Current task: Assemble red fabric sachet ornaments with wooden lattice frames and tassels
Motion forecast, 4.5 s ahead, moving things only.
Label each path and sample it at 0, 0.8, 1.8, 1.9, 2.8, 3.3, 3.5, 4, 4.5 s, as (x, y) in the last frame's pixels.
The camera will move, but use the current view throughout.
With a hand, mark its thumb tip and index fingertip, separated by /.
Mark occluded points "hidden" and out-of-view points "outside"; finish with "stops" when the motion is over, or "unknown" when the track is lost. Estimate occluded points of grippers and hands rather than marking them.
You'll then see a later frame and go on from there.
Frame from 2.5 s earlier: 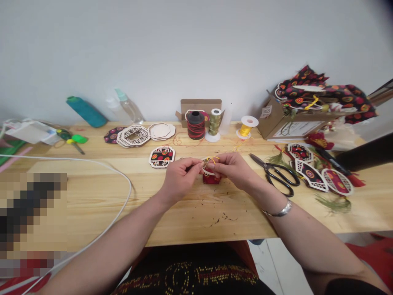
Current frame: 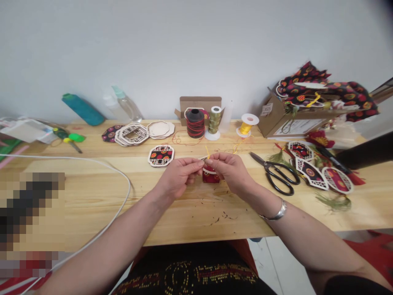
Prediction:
left hand: (208, 163)/(203, 170) (201, 160)/(201, 168) (207, 167)/(207, 173) (205, 164)/(205, 170) (200, 161)/(202, 166) (207, 168)/(211, 170) (207, 168)/(211, 171) (209, 166)/(209, 172) (209, 174)/(214, 174)
right hand: (205, 159)/(208, 165) (203, 164)/(205, 170) (211, 162)/(211, 167) (209, 163)/(210, 168) (209, 167)/(205, 172) (212, 163)/(206, 167) (210, 163)/(208, 168) (210, 162)/(210, 168) (211, 167)/(216, 172)

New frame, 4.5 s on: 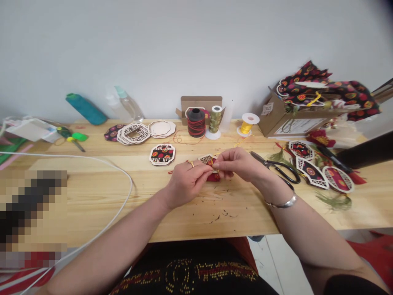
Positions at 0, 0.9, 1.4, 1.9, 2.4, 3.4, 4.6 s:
left hand: (209, 172)/(215, 172) (200, 156)/(200, 163) (202, 157)/(203, 161) (201, 155)/(201, 158) (206, 161)/(204, 162) (208, 163)/(206, 165) (206, 159)/(205, 161)
right hand: (212, 166)/(216, 171) (205, 164)/(203, 170) (209, 166)/(200, 170) (209, 169)/(207, 171) (207, 174)/(203, 173) (209, 164)/(212, 168) (204, 162)/(204, 167)

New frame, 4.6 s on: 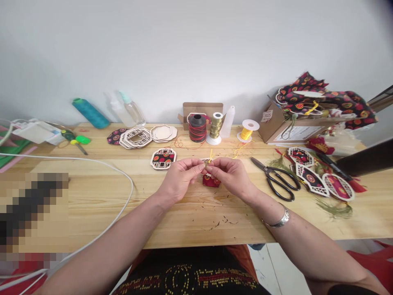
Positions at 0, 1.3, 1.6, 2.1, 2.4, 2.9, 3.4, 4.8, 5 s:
right hand: (205, 168)/(205, 172) (208, 167)/(209, 174) (209, 167)/(209, 175) (207, 168)/(205, 173) (213, 160)/(209, 164) (213, 166)/(206, 167) (215, 166)/(208, 170) stops

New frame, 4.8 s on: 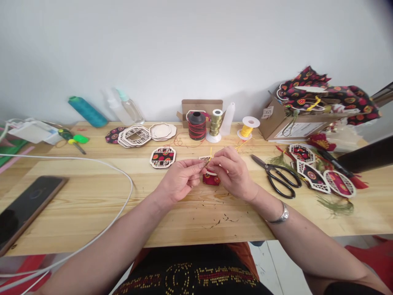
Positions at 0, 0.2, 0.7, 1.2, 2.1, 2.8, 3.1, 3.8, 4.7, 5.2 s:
right hand: (213, 164)/(209, 169) (213, 162)/(211, 168) (213, 164)/(209, 169) (213, 164)/(210, 172) (213, 165)/(211, 173) (212, 167)/(209, 171) (222, 159)/(216, 154) (214, 163)/(206, 167) (212, 164)/(209, 168) (210, 164)/(210, 167)

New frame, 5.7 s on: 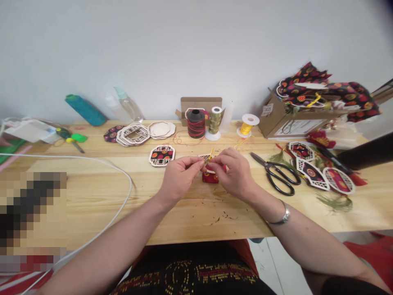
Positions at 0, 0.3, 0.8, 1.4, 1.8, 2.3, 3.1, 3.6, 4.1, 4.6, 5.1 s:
left hand: (205, 162)/(206, 163) (204, 162)/(207, 162) (204, 163)/(208, 163) (204, 165)/(208, 162) (206, 166)/(212, 162) (204, 164)/(208, 170) (200, 161)/(204, 167) (197, 157)/(203, 159) (198, 156)/(204, 157) (202, 160)/(207, 159) (202, 158)/(206, 156)
right hand: (211, 161)/(210, 166) (211, 164)/(212, 169) (212, 165)/(212, 170) (211, 164)/(212, 170) (211, 162)/(211, 167) (210, 163)/(209, 166) (208, 165)/(205, 165) (209, 166)/(206, 166) (210, 167)/(206, 169) (210, 169)/(205, 174) (209, 162)/(208, 160)

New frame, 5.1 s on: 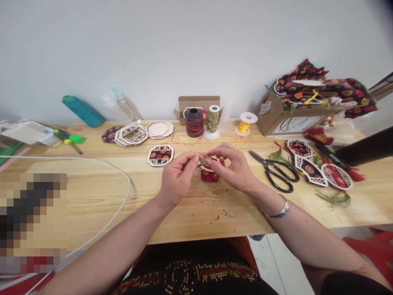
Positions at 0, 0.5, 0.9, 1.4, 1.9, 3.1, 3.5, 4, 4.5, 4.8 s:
left hand: (200, 157)/(204, 155) (204, 160)/(207, 159) (207, 164)/(209, 158) (204, 164)/(209, 161) (203, 166)/(210, 164) (204, 164)/(207, 174) (204, 166)/(210, 169) (200, 158)/(205, 163) (207, 163)/(209, 167) (203, 158)/(210, 164)
right hand: (207, 160)/(207, 159) (204, 163)/(205, 165) (207, 159)/(210, 162) (208, 159)/(210, 161) (208, 164)/(207, 166) (210, 154)/(214, 157) (211, 165)/(208, 170) (201, 185)/(202, 191) (204, 160)/(205, 160) (206, 158)/(209, 161)

